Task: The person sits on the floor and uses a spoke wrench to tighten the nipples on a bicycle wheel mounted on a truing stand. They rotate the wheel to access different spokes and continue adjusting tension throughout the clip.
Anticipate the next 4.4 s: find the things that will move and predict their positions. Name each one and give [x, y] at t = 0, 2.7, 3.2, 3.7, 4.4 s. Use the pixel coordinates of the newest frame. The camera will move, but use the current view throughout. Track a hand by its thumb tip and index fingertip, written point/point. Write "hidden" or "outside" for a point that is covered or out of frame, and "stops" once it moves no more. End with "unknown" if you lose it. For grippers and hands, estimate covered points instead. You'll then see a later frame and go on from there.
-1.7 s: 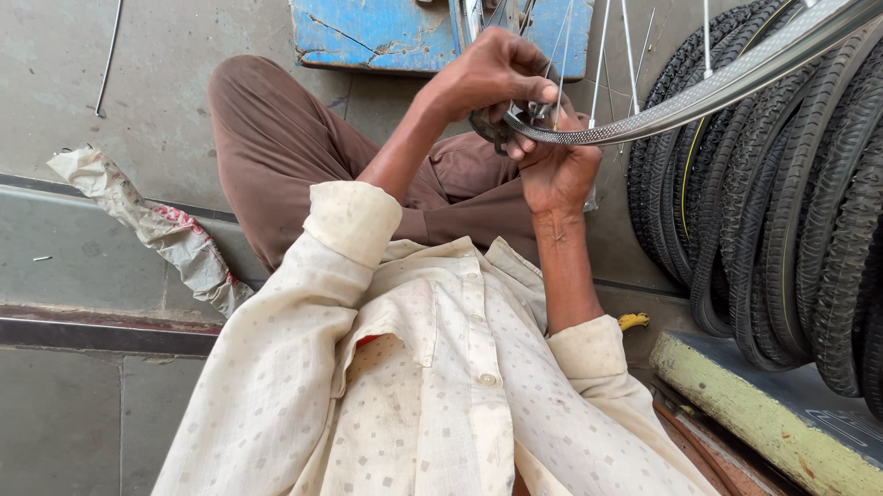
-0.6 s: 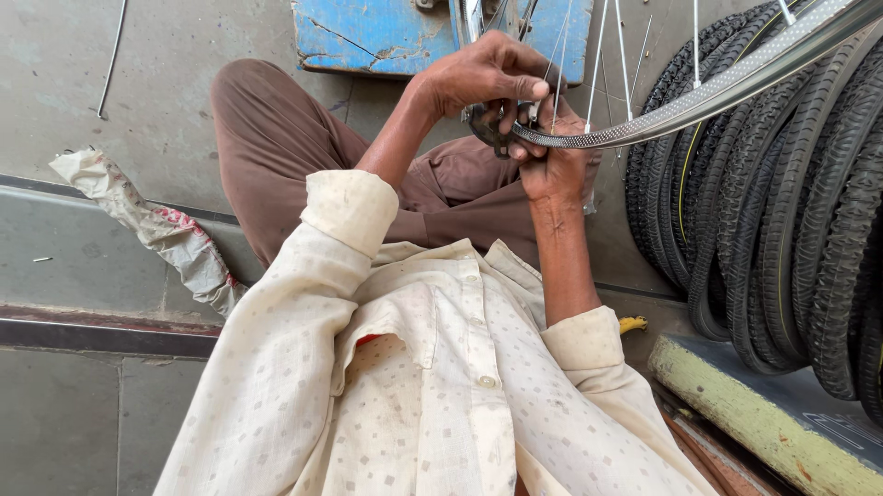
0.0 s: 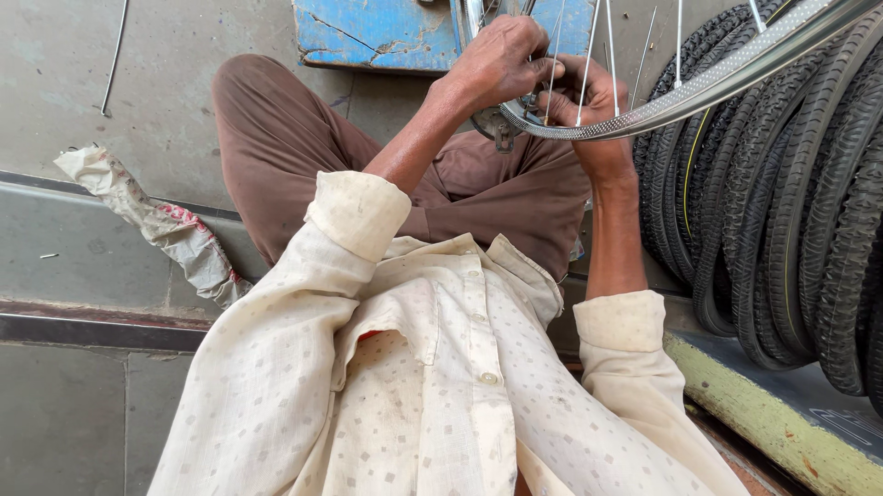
silver spoked bicycle wheel: [662, 110] hidden [644, 126] stops
round metal spoke wrench: [533, 99] [508, 90] [511, 100] [517, 112] [517, 111]
right hand: [538, 94]/[544, 63] [516, 94]/[525, 72] [525, 89]/[526, 68] [546, 104]/[538, 87] [543, 107]/[527, 93]

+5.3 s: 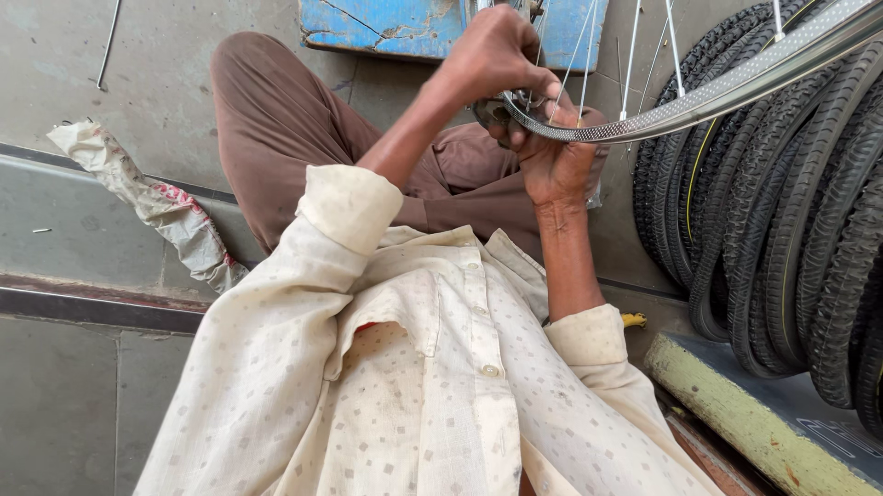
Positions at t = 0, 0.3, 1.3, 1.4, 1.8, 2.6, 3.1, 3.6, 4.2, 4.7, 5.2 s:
silver spoked bicycle wheel: [662, 118] [663, 117] [667, 103] [670, 101] [671, 98] [669, 106] [665, 104] [665, 108] stops
round metal spoke wrench: [531, 96] [529, 89] [524, 71] [526, 70] [534, 75] [538, 82] [538, 69] [529, 76] [529, 86] [528, 90] hidden
left hand: [554, 87]/[533, 71] [541, 63]/[538, 69] [555, 23]/[528, 39] [553, 25]/[528, 44] [554, 30]/[536, 51] [563, 51]/[560, 30] [548, 42]/[551, 35] [535, 52]/[541, 31] [548, 64]/[540, 58] [547, 69]/[548, 66] [554, 68]/[524, 67]
right hand: [552, 101]/[538, 77] [549, 79]/[530, 68] [544, 72]/[545, 56] [544, 77]/[548, 61] [550, 73]/[559, 61] [554, 72]/[576, 34] [549, 57]/[556, 32] [539, 66]/[543, 57] [545, 86]/[548, 66] [558, 77]/[538, 71] [547, 89]/[536, 77]

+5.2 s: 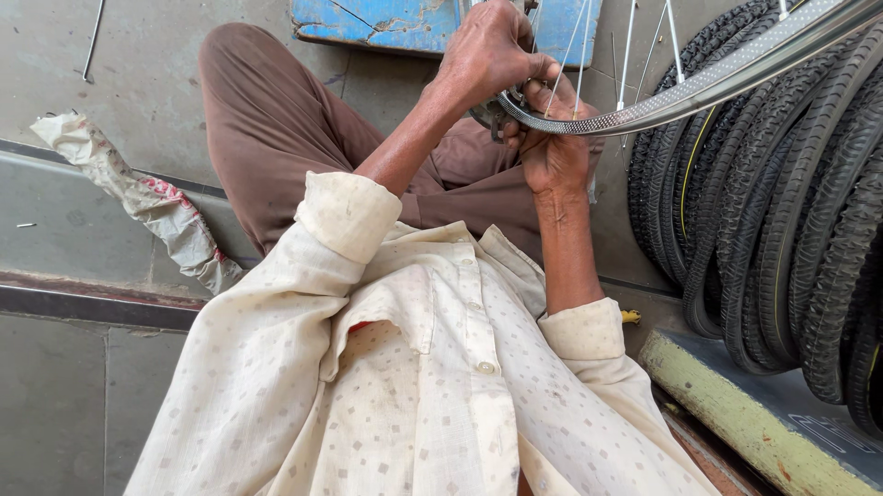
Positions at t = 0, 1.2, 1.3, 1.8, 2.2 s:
silver spoked bicycle wheel: [662, 107] [663, 104] [661, 103] [670, 87] [672, 88]
round metal spoke wrench: hidden [513, 87] [524, 91] [523, 81] [535, 78]
left hand: [551, 62]/[520, 61] [531, 75]/[509, 47] [536, 69]/[509, 41] [544, 50]/[527, 52] [536, 81]/[547, 63]

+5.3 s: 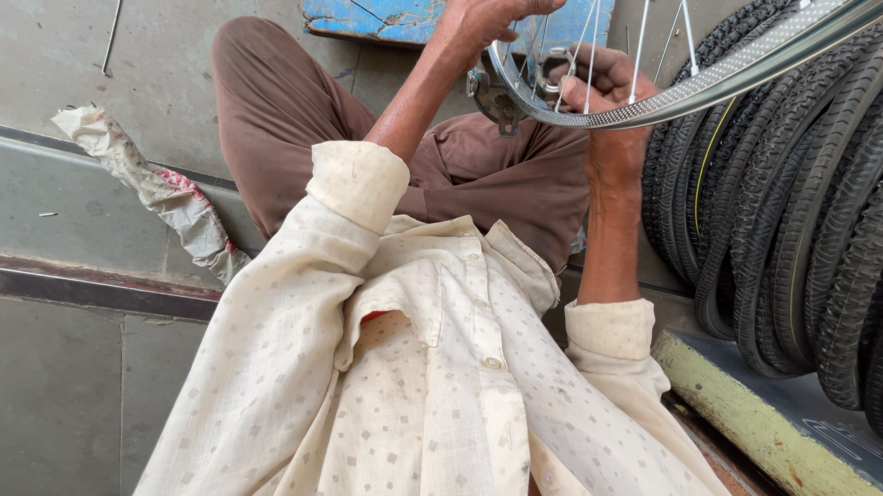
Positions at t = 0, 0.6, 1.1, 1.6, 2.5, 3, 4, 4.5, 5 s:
silver spoked bicycle wheel: [662, 106] [668, 105] [668, 100] [670, 96] [676, 90] [680, 93] [690, 76] [688, 69] [683, 91]
round metal spoke wrench: [555, 70] [559, 43] [532, 62] [527, 70] [534, 79] [534, 80] [534, 84] [557, 55] [555, 89]
right hand: [567, 82]/[579, 49] [563, 53]/[577, 28] [539, 71]/[545, 55] [545, 69]/[555, 39] [550, 68]/[551, 59] [558, 78]/[553, 60] [559, 91]/[543, 66] [548, 65]/[541, 30] [576, 97]/[592, 34]

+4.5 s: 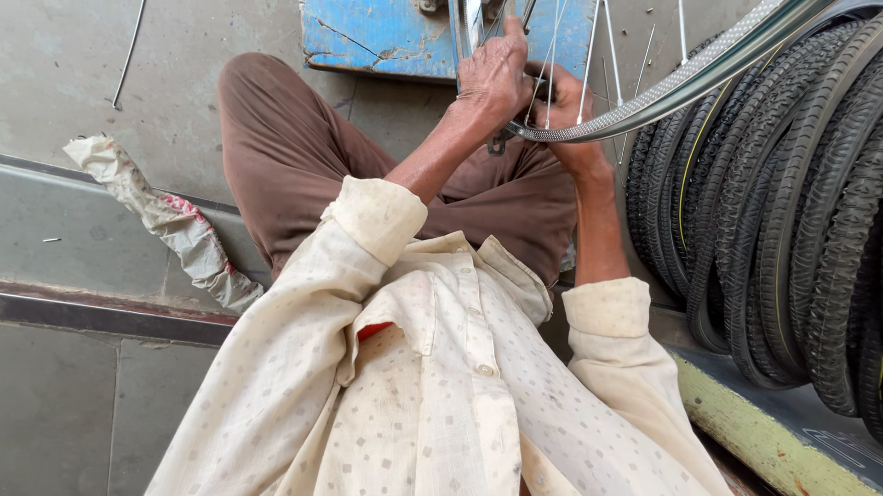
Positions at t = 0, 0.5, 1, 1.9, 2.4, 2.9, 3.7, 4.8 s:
silver spoked bicycle wheel: [662, 98] [658, 117] [659, 118] hidden hidden [641, 128] [643, 126] [642, 120]
round metal spoke wrench: [539, 87] [539, 117] [540, 119] [505, 93] [542, 84] [515, 98] [516, 114] [518, 106]
left hand: [524, 73]/[513, 26] [541, 103]/[556, 85] [543, 117]/[537, 87] unknown
right hand: [532, 97]/[524, 65] [559, 124]/[571, 67] [565, 114]/[572, 84] [513, 98]/[516, 73] [551, 83]/[559, 63] [521, 105]/[528, 84] [544, 106]/[547, 87] [548, 106]/[526, 99]

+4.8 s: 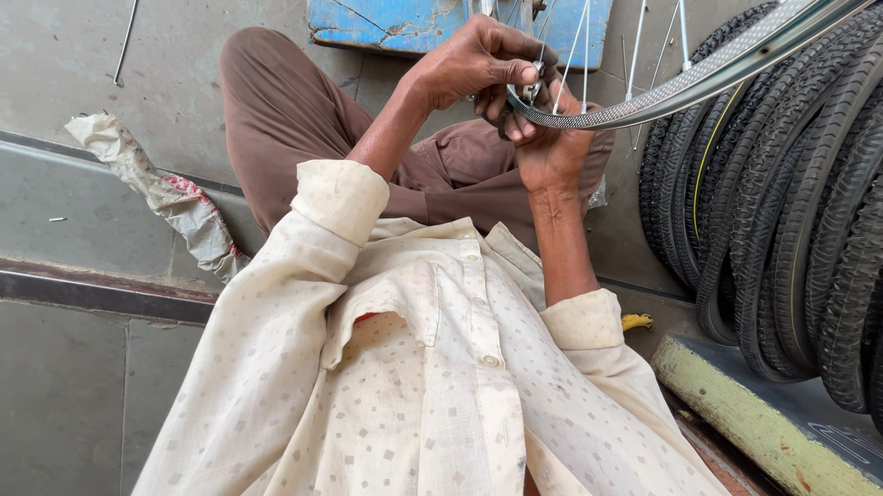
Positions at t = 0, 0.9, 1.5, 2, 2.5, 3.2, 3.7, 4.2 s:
silver spoked bicycle wheel: [662, 99] [666, 100] [661, 105] [667, 102] [667, 105] [658, 104] [686, 85] [682, 87]
left hand: [540, 76]/[549, 62] [547, 65]/[515, 56] [543, 81]/[517, 59] [538, 82]/[550, 65] [544, 81]/[518, 61] [548, 56]/[519, 52] [528, 78]/[545, 64] [544, 78]/[525, 57]
right hand: [563, 83]/[540, 74] [552, 89]/[535, 68] [548, 98]/[532, 77] [559, 68]/[531, 64] [557, 97]/[539, 81] [556, 84]/[536, 76] [559, 79]/[536, 74] [553, 97]/[540, 79]

